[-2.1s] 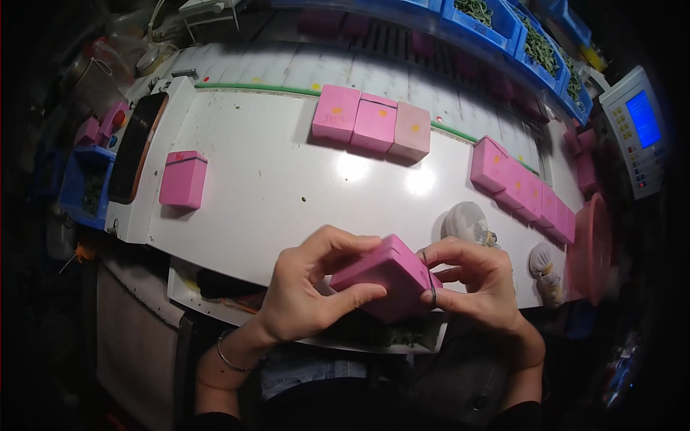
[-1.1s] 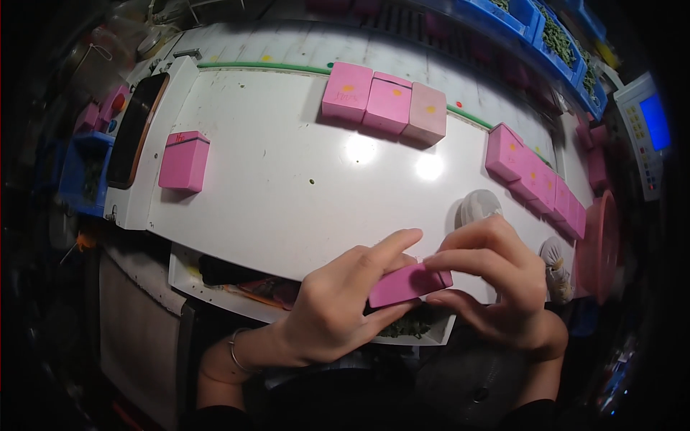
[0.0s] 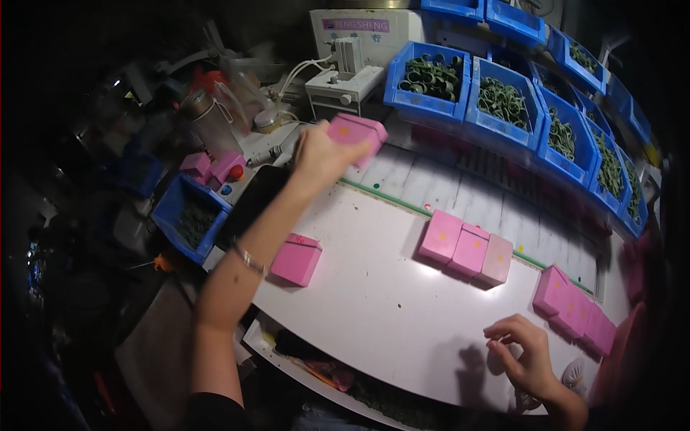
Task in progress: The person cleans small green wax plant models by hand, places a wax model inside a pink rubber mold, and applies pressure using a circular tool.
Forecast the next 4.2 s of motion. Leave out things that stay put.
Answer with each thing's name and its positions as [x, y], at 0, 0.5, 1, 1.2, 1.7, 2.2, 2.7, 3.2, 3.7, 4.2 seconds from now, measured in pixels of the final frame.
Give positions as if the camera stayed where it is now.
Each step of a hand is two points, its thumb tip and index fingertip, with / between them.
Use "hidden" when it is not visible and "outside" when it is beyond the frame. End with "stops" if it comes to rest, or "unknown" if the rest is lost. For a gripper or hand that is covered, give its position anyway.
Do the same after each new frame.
pink rubber mold with dark band: [356, 138] [339, 129] hidden hidden hidden hidden hidden hidden hidden hidden
pink rubber mold with red writing: [295, 260] [295, 260] [319, 262] [327, 277] [425, 342] [442, 355] [437, 365] [439, 365] [416, 362] [425, 363]
thin dark rubber band: [303, 244] [303, 244] [321, 258] [330, 266] [432, 327] [457, 343] [470, 309] stops
green wax ring model: hidden hidden hidden hidden hidden hidden hidden [440, 366] [425, 364] [447, 366]
left hand: [359, 147]/[343, 136] [347, 139]/[324, 125] [322, 272]/[301, 230] [335, 285]/[308, 238] [433, 347]/[421, 296] [432, 373]/[442, 309] [435, 384]/[451, 340] [426, 384]/[443, 341] [411, 384]/[423, 334] [427, 381]/[439, 333]
right hand: [492, 344]/[491, 332] [486, 357]/[486, 346] [490, 362]/[491, 352] [443, 370]/[445, 358] [455, 347]/[458, 326] [472, 353]/[472, 350] [437, 382]/[457, 371] [452, 373]/[469, 338] [432, 382]/[438, 335] [442, 388]/[452, 333]

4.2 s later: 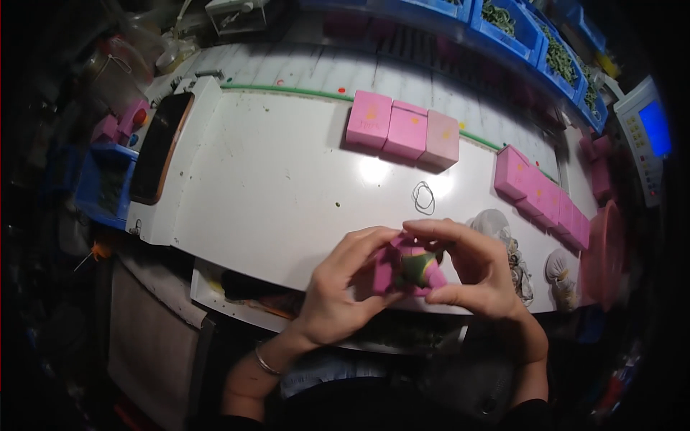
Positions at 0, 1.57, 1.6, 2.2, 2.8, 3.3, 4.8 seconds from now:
pink rubber mold with red writing: [388, 269] [413, 236] stops
green wax ring model: [416, 268] [468, 337] [466, 336] [484, 315] [428, 328] [424, 329] hidden
pink and yellow mold core: [423, 266] [457, 336] [454, 335] [364, 329] [380, 338] [378, 336] [322, 225]
left hand: [398, 292]/[394, 229] [434, 341]/[440, 331] [433, 340]/[438, 330] [362, 296]/[386, 302] [429, 347]/[430, 311] [422, 350]/[427, 315] [327, 230]/[324, 199]
right hand: [418, 298]/[410, 225] [438, 357]/[462, 320] [437, 357]/[460, 320] [519, 306]/[452, 288] [439, 334]/[454, 316] [436, 331]/[431, 350] [563, 19]/[553, 9]

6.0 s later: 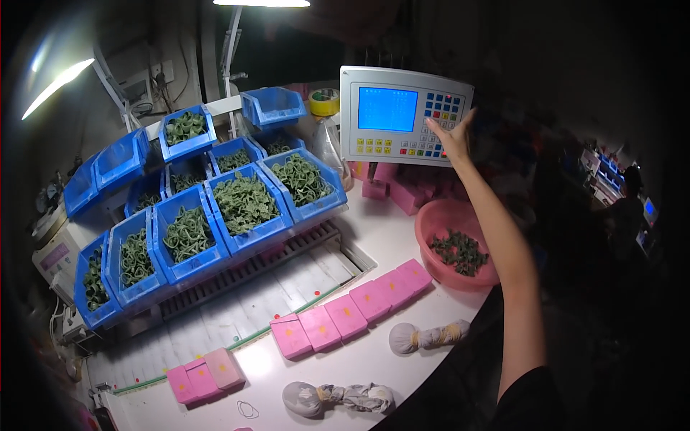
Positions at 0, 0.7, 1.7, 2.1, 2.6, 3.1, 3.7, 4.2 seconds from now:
pink rubber mold with red writing: outside outside outside outside [263, 430] outside stops
pink and yellow mold core: hidden outside [301, 422] [304, 392] [330, 400] [311, 420] outside outside
large white cloth powder pouch: [304, 400] [304, 400] [304, 400] [304, 400] [304, 400] [304, 400] [304, 400] outside
left hand: outside outside outside/[333, 418] outside outside/[236, 415] outside/[226, 420] outside/[235, 427] outside/[233, 424]
right hand: [427, 121]/[472, 106] [444, 141]/[454, 128] outside/[295, 404] [323, 396]/[302, 375] [333, 393]/[321, 376] outside/[260, 421] [333, 395]/[300, 366] outside

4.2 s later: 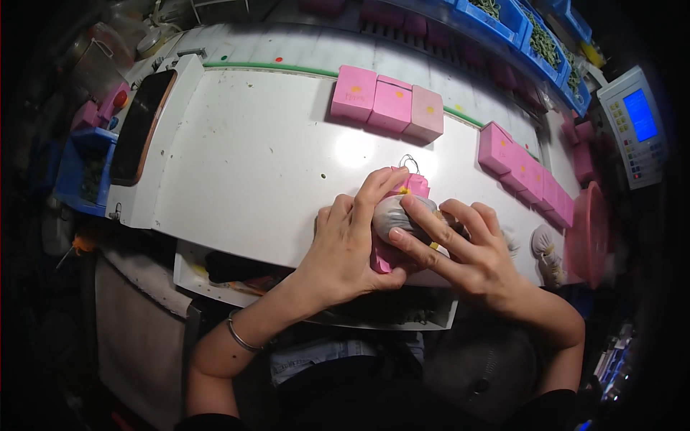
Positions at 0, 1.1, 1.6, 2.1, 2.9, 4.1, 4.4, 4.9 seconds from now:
pink rubber mold with red writing: [397, 221] [400, 219] [394, 232] [390, 242] [416, 248] [390, 241] [392, 252] [402, 268]
pink and yellow mold core: [435, 240] [435, 240] [428, 238] [436, 245] [431, 255] [405, 247] [410, 257] hidden
large white cloth powder pouch: [401, 220] [482, 208] stops
left hand: [407, 270]/[394, 173] [404, 235]/[415, 188] [406, 242]/[406, 205] [404, 251]/[407, 209] [408, 264]/[408, 209] [378, 265]/[391, 210] [388, 278]/[407, 205] [392, 291]/[416, 229]
right hand: [436, 250]/[404, 222] [485, 243]/[487, 208] [411, 254]/[431, 216] [423, 257]/[439, 232] [390, 294]/[430, 187] [416, 259]/[423, 197] [413, 277]/[417, 242] [417, 300]/[417, 271]

